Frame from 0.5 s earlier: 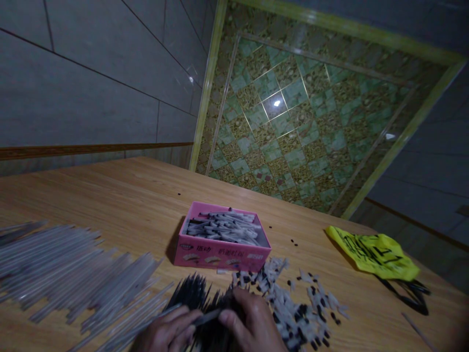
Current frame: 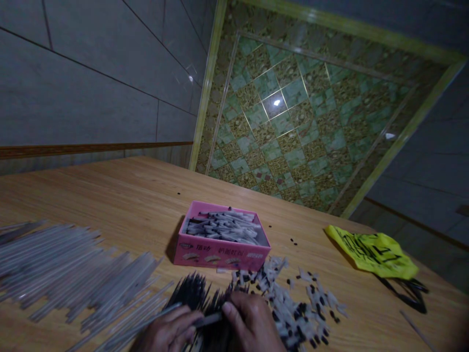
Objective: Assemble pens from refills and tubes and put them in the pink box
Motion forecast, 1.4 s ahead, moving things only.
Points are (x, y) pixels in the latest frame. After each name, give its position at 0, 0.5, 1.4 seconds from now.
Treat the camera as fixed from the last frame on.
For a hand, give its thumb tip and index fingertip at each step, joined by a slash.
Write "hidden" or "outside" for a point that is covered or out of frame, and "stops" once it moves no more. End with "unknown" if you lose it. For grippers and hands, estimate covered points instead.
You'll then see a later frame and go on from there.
translucent pen tube: (207, 320) (195, 312) (175, 299)
right hand: (226, 306)/(230, 324) (249, 300)/(249, 307) (223, 310)/(216, 296)

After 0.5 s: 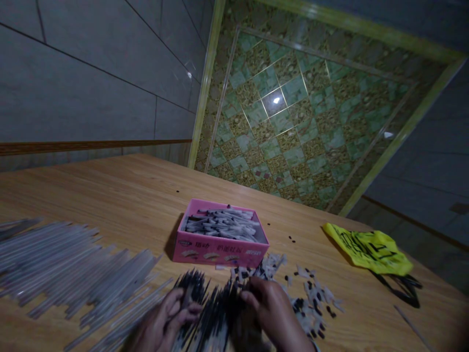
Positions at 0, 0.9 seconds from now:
translucent pen tube: (194, 307) (174, 295)
right hand: (247, 296)/(247, 303) (221, 306)/(215, 292)

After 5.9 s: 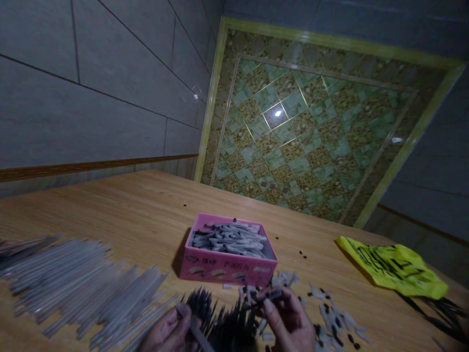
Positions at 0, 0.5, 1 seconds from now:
black pen refill: (265, 299) (248, 318) (228, 341)

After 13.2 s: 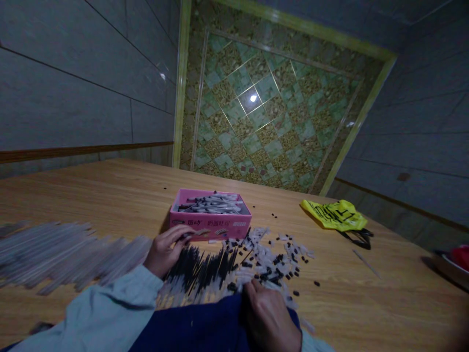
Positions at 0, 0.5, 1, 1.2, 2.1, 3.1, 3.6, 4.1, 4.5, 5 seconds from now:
translucent pen tube: (196, 233) (211, 249) (203, 266) (208, 261) (197, 261) (190, 253) (192, 253) (193, 255) (199, 261) (196, 257)
left hand: (190, 236)/(196, 234) (202, 245)/(202, 243) (199, 258)/(198, 252) (205, 262)/(202, 253) (195, 252)/(194, 251) (187, 250)/(185, 246) (184, 252)/(183, 247) (184, 255)/(185, 249) (198, 260)/(194, 255) (193, 260)/(191, 253)

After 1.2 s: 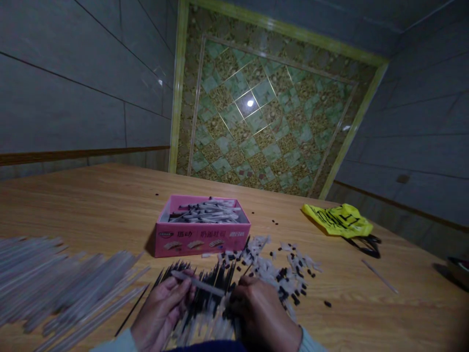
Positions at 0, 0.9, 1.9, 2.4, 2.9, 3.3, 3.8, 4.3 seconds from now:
translucent pen tube: (199, 284) (185, 285) (177, 275) (179, 274) (181, 276) (187, 286) (184, 280) (183, 279)
left hand: (194, 285)/(192, 273) (182, 274)/(182, 271) (173, 270)/(171, 266) (169, 274)/(169, 267) (170, 277)/(171, 269) (186, 285)/(181, 278) (180, 284)/(178, 275) (181, 282)/(179, 273)

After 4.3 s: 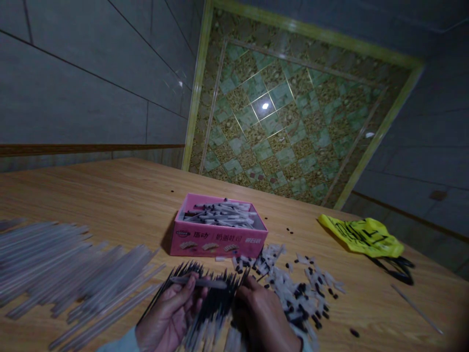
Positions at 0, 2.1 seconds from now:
black pen refill: (246, 277) (235, 295)
right hand: (246, 309)/(238, 310) (234, 300)/(235, 298)

